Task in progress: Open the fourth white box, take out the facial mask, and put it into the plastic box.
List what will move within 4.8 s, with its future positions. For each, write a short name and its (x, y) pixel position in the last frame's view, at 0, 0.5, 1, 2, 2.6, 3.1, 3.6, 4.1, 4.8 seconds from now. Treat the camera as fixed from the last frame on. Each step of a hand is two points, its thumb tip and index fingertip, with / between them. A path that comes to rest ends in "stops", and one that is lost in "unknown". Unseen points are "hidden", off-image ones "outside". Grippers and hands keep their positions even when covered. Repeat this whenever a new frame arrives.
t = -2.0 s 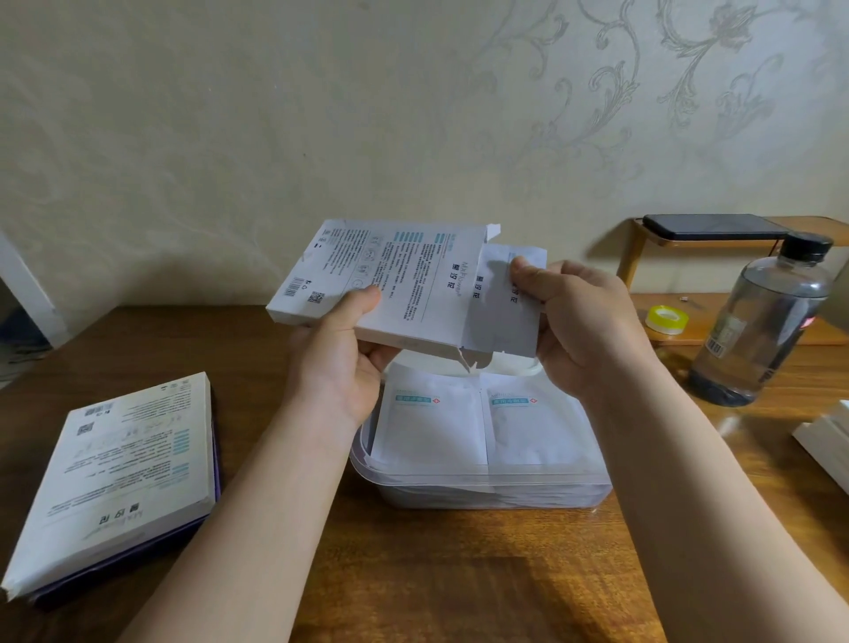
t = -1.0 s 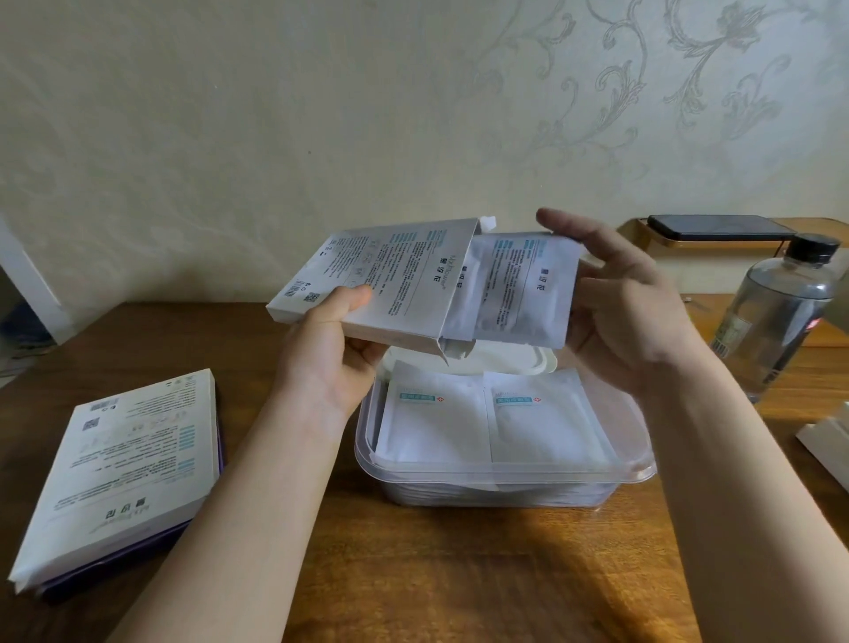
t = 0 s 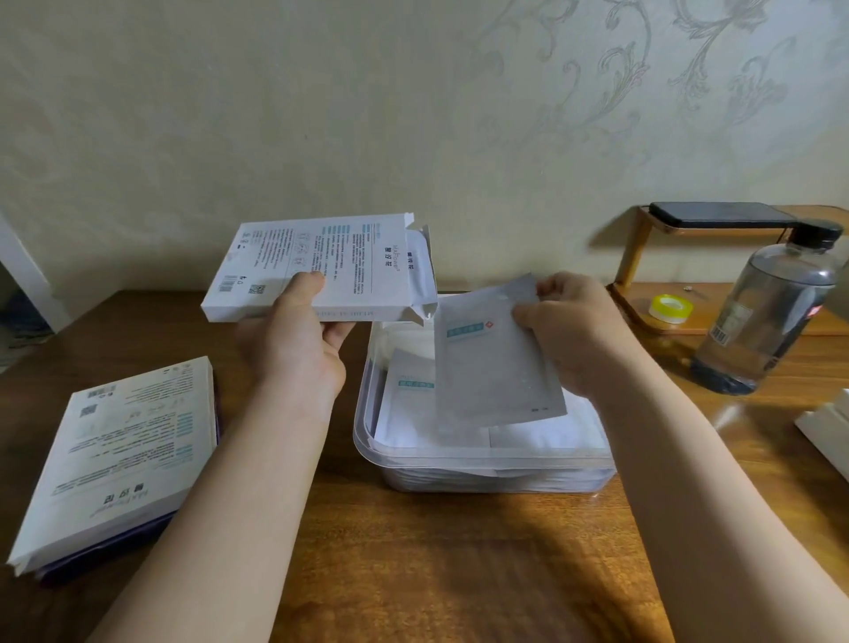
white cardboard mask box: (316, 266) (365, 269) (361, 276) (398, 276) stops
white facial mask sachet: (495, 354) (439, 398) (423, 402) (440, 411) stops
white facial mask sachet: (419, 266) (469, 278) (461, 281) (501, 288) (507, 296) (507, 300) (511, 302) (502, 290) (506, 293)
left hand: (327, 276)/(302, 265) (373, 282)/(350, 265) (365, 284)/(342, 272) (400, 287)/(374, 272) stops
right hand: (522, 313)/(516, 303) (455, 387)/(457, 361) (409, 411)/(423, 339) (405, 437)/(398, 356) (459, 450)/(435, 370) (509, 441)/(483, 365) (539, 443)/(506, 367) (408, 440)/(409, 362) (455, 439)/(446, 350)

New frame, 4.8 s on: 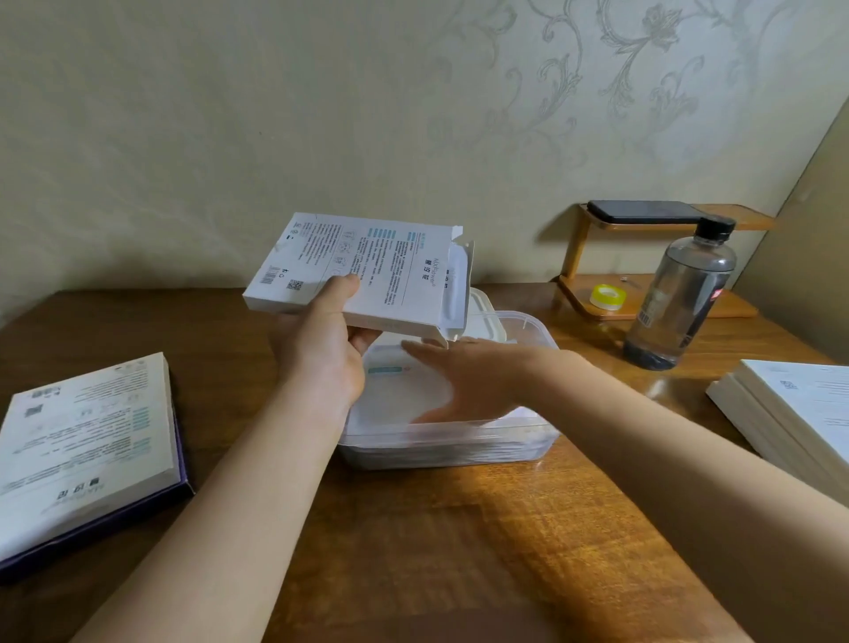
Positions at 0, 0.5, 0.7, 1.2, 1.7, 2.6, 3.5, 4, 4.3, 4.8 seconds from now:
white cardboard mask box: (358, 269) (359, 271) (360, 270) (360, 271) (361, 270) (346, 258) (336, 258) (320, 264) (314, 264) (324, 266)
white facial mask sachet: (455, 282) (458, 285) (458, 285) (455, 284) (454, 283) (447, 278) (456, 267) (499, 246) (501, 296) (487, 369)
left hand: (358, 281)/(336, 264) (360, 280)/(333, 264) (359, 279)/(334, 263) (360, 280)/(335, 261) (359, 281)/(335, 265) (349, 272)/(328, 253) (338, 270)/(317, 253) (326, 271)/(304, 257) (320, 273)/(298, 262) (326, 276)/(305, 261)
right hand: (411, 418)/(402, 338) (434, 420)/(422, 342) (465, 421)/(441, 350) (387, 427)/(368, 354) (361, 411)/(345, 372) (457, 276)/(450, 279) (495, 279)/(475, 227) (534, 231)/(538, 219) (525, 253)/(534, 244) (503, 330)/(495, 309)

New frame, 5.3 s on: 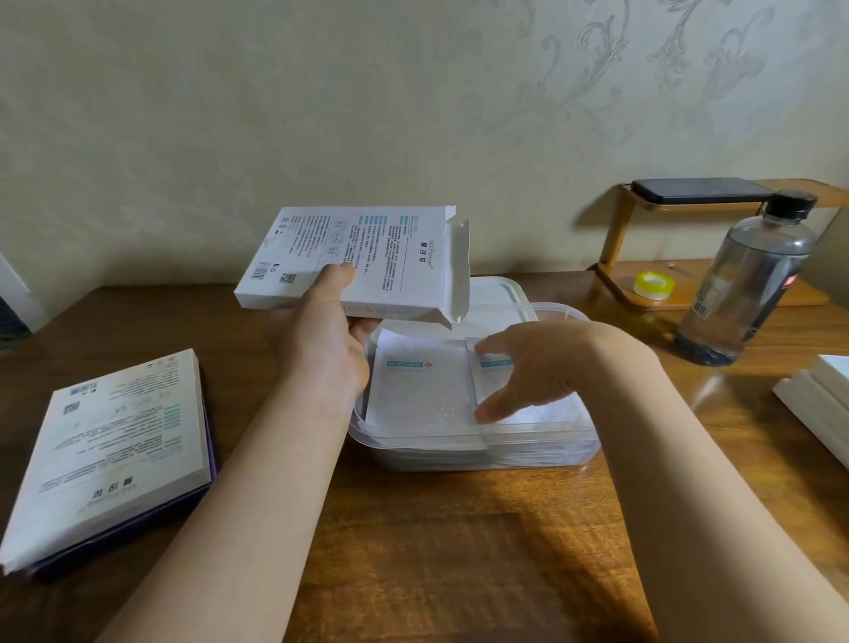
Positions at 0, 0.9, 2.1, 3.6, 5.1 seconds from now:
white cardboard mask box: (354, 260) (353, 261) (363, 252) (348, 251) (309, 244)
white facial mask sachet: hidden hidden hidden (487, 253) (435, 358)
left hand: (356, 269)/(329, 256) (356, 269)/(329, 256) (367, 263)/(345, 246) (349, 262)/(331, 244) (304, 255)/(274, 252)
right hand: (472, 420)/(473, 352) (472, 433)/(465, 345) (486, 273)/(481, 263) (506, 235)/(488, 242) (465, 310)/(461, 308)

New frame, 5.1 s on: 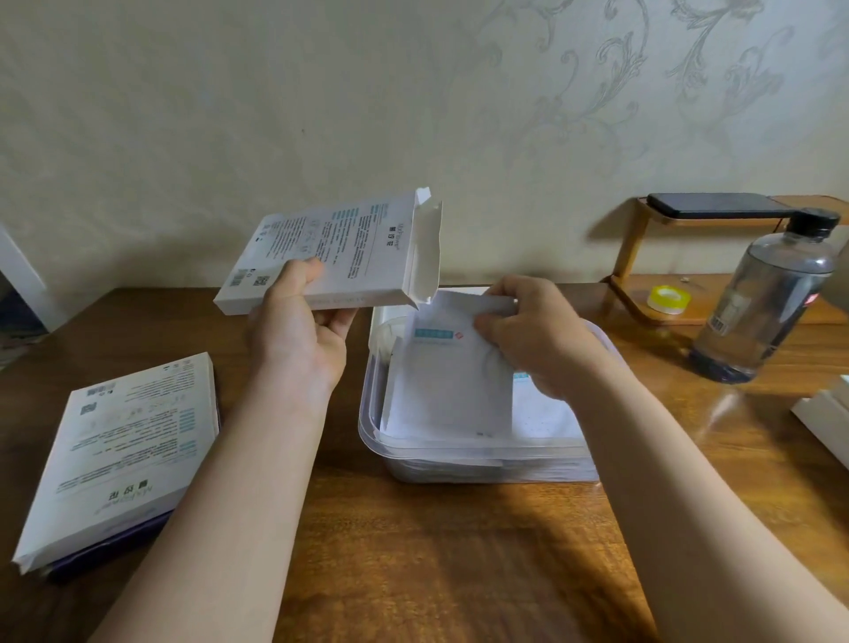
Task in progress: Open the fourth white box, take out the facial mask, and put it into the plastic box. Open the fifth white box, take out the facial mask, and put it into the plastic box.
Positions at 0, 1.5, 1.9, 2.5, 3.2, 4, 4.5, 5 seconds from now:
white cardboard mask box: (328, 252) (380, 258) (396, 263) (522, 278) outside outside stops
white facial mask sachet: (451, 369) (434, 395) (435, 395) (462, 405) stops
left hand: (323, 263)/(294, 259) (370, 268)/(353, 251) (392, 269)/(377, 251) (528, 266)/(542, 266) outside (642, 330)/(650, 320) (451, 434)/(476, 356) (469, 444)/(498, 366)
right hand: (480, 321)/(477, 318) (393, 432)/(388, 350) (428, 439)/(421, 356) (783, 213)/(716, 252) outside (810, 355)/(784, 315) (517, 420)/(499, 343) (533, 449)/(503, 361)

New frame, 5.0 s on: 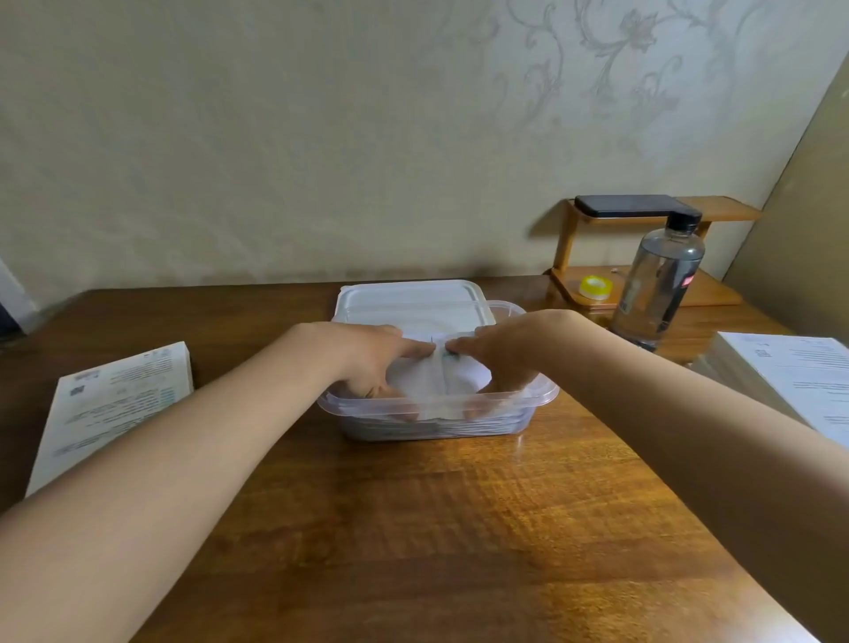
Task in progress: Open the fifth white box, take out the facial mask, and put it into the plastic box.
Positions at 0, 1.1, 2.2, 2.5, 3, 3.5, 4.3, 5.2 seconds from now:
white cardboard mask box: (109, 403) (109, 403) (109, 403) (109, 403) (109, 403) (109, 403) (142, 373) (379, 262)
left hand: (412, 408)/(439, 345) (405, 402)/(423, 338) (414, 405)/(432, 335) (428, 345)/(424, 299) (349, 324)/(356, 306) (95, 384)/(103, 343) (88, 391)/(45, 381) (386, 281)/(383, 259)
right hand: (464, 410)/(445, 341) (453, 398)/(441, 329) (446, 403)/(433, 338) (438, 346)/(445, 302) (413, 313)/(419, 315) (181, 385)/(189, 409) (194, 342)/(202, 334) (399, 292)/(380, 279)

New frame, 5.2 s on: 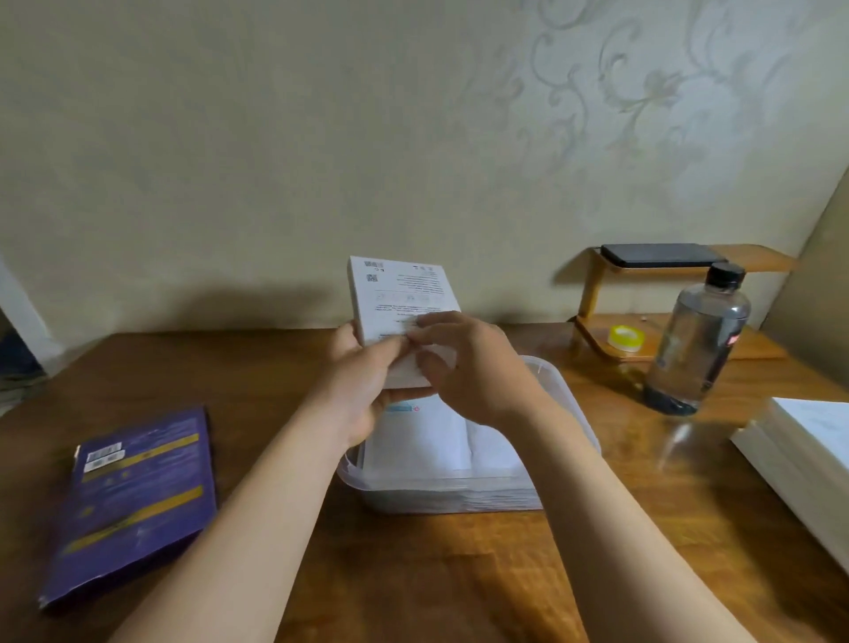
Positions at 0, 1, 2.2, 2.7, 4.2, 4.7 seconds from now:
white cardboard mask box: (405, 318) (410, 330) (368, 305) (367, 299) (421, 326) (418, 327)
left hand: (412, 339)/(409, 315) (410, 356)/(412, 328) (382, 328)/(372, 300) (376, 322)/(364, 298) (382, 315)/(393, 321) (383, 318)/(402, 321)
right hand: (426, 352)/(406, 338) (440, 352)/(430, 351) (444, 353)/(441, 361) (473, 294)/(474, 301) (478, 291)/(462, 302) (475, 292)/(463, 288)

